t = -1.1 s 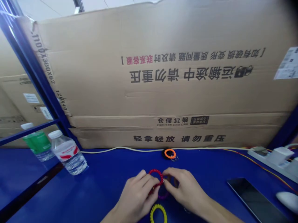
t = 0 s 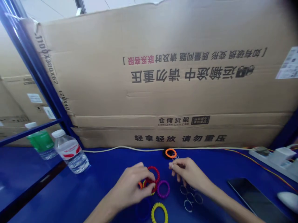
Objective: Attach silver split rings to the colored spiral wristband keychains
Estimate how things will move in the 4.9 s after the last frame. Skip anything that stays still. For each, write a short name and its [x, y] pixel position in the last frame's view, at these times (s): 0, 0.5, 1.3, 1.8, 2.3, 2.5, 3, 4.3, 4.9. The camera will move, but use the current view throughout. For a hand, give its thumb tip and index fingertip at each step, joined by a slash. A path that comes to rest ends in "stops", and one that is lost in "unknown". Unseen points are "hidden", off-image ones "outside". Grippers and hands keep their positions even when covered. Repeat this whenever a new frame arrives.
red spiral wristband: [153, 175] [136, 189] [144, 206] stops
orange spiral wristband: [140, 185] [137, 193] [144, 212] stops
orange spiral wristband: [171, 153] [171, 153] [171, 153] [171, 153] [170, 149] [162, 161] [156, 174] [162, 177] [158, 171]
silver split ring: [171, 164] [190, 171] [194, 176] stops
silver split ring: [174, 158] [174, 158] [174, 158] [174, 158] [176, 156] [171, 162] [165, 176] [171, 175] [167, 176]
left hand: [151, 183]/[155, 184] [131, 202]/[138, 195] [139, 222]/[147, 216] [168, 163]/[169, 158] [170, 155]/[170, 154] [163, 170]/[165, 169] [155, 188]/[160, 188] [160, 194]/[166, 193] [154, 180]/[157, 182]
right hand: [170, 164]/[171, 172] [191, 172]/[189, 167] [201, 175]/[191, 173] [193, 170]/[191, 169] [182, 158]/[180, 159] [175, 166]/[172, 165] [166, 173]/[166, 180] [171, 174]/[172, 187] [167, 173]/[162, 172]

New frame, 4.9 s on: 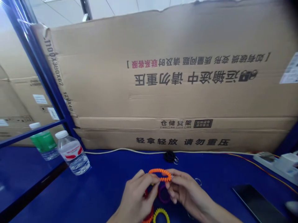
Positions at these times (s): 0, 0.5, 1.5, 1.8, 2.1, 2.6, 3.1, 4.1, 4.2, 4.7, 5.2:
orange spiral wristband: [160, 175] [160, 177] [166, 193] stops
black spiral wristband: [169, 155] [169, 155] [169, 155] [169, 155] [171, 156] [171, 164] [170, 164] [165, 160] [165, 160] [167, 163] [165, 167]
silver split ring: [169, 180] [169, 182] [191, 171] [192, 173] hidden hidden hidden hidden hidden hidden hidden
left hand: [156, 184]/[160, 186] [157, 189]/[163, 188] [166, 206]/[169, 206] [169, 201]/[169, 203] [173, 165]/[173, 161] [170, 164]/[171, 162] [171, 165]/[173, 163] [167, 158]/[166, 161] [168, 159]/[168, 161] [169, 160]/[172, 157] [171, 163]/[173, 165]
right hand: [170, 177]/[165, 176] [169, 184]/[164, 185] [190, 172]/[190, 171] [194, 172]/[189, 173] [195, 174]/[191, 177] [181, 165]/[179, 165] [176, 168]/[177, 161] [177, 161]/[176, 159] [177, 161]/[174, 159] [177, 160]/[175, 161] [177, 162]/[175, 163]

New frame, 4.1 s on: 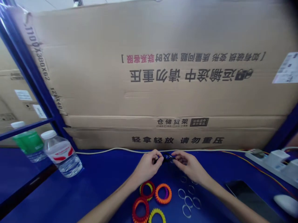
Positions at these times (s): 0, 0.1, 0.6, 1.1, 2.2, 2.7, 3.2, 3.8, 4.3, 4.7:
black spiral wristband: [161, 159] [161, 160] [163, 163] [162, 167] [163, 164] [163, 167] [163, 165] [162, 160] stops
black spiral wristband: [171, 159] [171, 160] [173, 162] [176, 163] [177, 163] [181, 165] [179, 165] [179, 162] hidden hidden
silver split ring: [168, 157] [168, 158] [169, 160] [169, 163] [170, 160] [171, 160] [170, 160] [165, 157] [165, 161] [167, 166]
left hand: [163, 158]/[162, 160] [164, 159]/[164, 161] [165, 159]/[168, 156] [167, 162]/[169, 165] [168, 162]/[169, 165] [168, 166]/[171, 165] [168, 164]/[171, 164] [164, 156]/[166, 156] [165, 156]/[164, 155] [162, 153]/[160, 154]
right hand: [173, 160]/[172, 158] [173, 160]/[171, 158] [174, 160]/[172, 160] [173, 161]/[172, 162] [177, 162]/[172, 160] [176, 156]/[173, 155] [172, 158]/[174, 161] [178, 154]/[178, 156] [170, 166]/[165, 160] [170, 169]/[168, 171]

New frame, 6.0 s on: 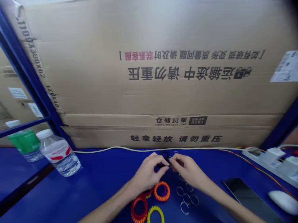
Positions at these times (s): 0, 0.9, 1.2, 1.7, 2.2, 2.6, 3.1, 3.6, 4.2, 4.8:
black spiral wristband: [165, 163] [168, 162] [171, 164] [168, 207] [157, 217] stops
black spiral wristband: [164, 155] [164, 155] [164, 155] [164, 155] [164, 155] [166, 154] [162, 166] [157, 176] [158, 177] [151, 191]
silver split ring: [169, 161] [171, 160] [174, 159] [183, 177] [187, 175] stops
silver split ring: [171, 159] [171, 159] [171, 159] [171, 159] [171, 159] [171, 159] [168, 166] [165, 179] [166, 178] [188, 171]
left hand: [167, 167]/[169, 167] [167, 171]/[169, 173] [167, 178]/[173, 180] outside outside/[166, 220] [166, 159]/[169, 158] [163, 174]/[165, 171] [157, 187]/[161, 184] [158, 190]/[162, 189] [155, 200]/[156, 200]
right hand: [171, 159]/[172, 166] [174, 166]/[175, 171] [175, 157]/[176, 169] [198, 192]/[194, 190] [208, 208]/[204, 204] [193, 177]/[195, 176] [172, 169]/[170, 174] [165, 180]/[167, 181] [168, 175]/[172, 187] [189, 175]/[188, 169]

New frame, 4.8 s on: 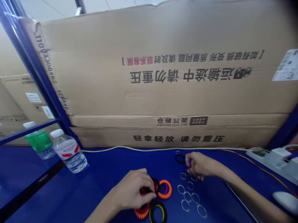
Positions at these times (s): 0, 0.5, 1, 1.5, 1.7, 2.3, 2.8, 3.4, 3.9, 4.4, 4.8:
black spiral wristband: [180, 159] [180, 159] [177, 160] [166, 162] [160, 159] [162, 159] [162, 161] [163, 162] [162, 174] [152, 182] [153, 183]
silver split ring: [188, 170] [207, 192] stops
silver split ring: [177, 152] [177, 152] [172, 156] [162, 155] [162, 157] [167, 161] [169, 163] [170, 164] [178, 158] [175, 172] [174, 174]
left hand: [156, 195]/[157, 195] [172, 180]/[169, 184] [164, 167]/[165, 171] [164, 158]/[164, 162] [164, 160]/[163, 160] [163, 161]/[164, 158] [164, 168]/[165, 167] [163, 169]/[166, 171] [163, 184]/[166, 183] [161, 184]/[158, 184] [169, 216]/[171, 178]
right hand: [190, 173]/[189, 168] [197, 175]/[198, 175] [177, 162]/[176, 163] [169, 172]/[166, 173] [171, 164]/[172, 167] [170, 164]/[168, 169] [169, 160]/[169, 164] [171, 165]/[171, 172] [176, 157]/[180, 160] [177, 171]/[176, 172] [176, 183]/[170, 169]

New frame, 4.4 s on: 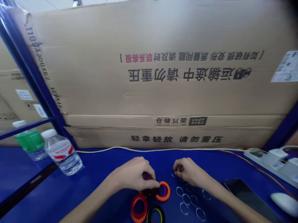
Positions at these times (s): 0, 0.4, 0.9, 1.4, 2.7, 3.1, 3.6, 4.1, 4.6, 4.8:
black spiral wristband: [150, 184] [152, 185] [153, 186] [153, 186] [151, 184] [152, 182] [151, 186] [156, 190] stops
silver split ring: [174, 173] [173, 176] [173, 176] [173, 176] [173, 176] [173, 176] [172, 187] [166, 194] [164, 191] [163, 190]
left hand: [159, 187]/[157, 187] [168, 222]/[170, 180] outside/[167, 183] unknown
right hand: [176, 173]/[175, 173] [175, 186]/[169, 171] [180, 211]/[171, 180] unknown

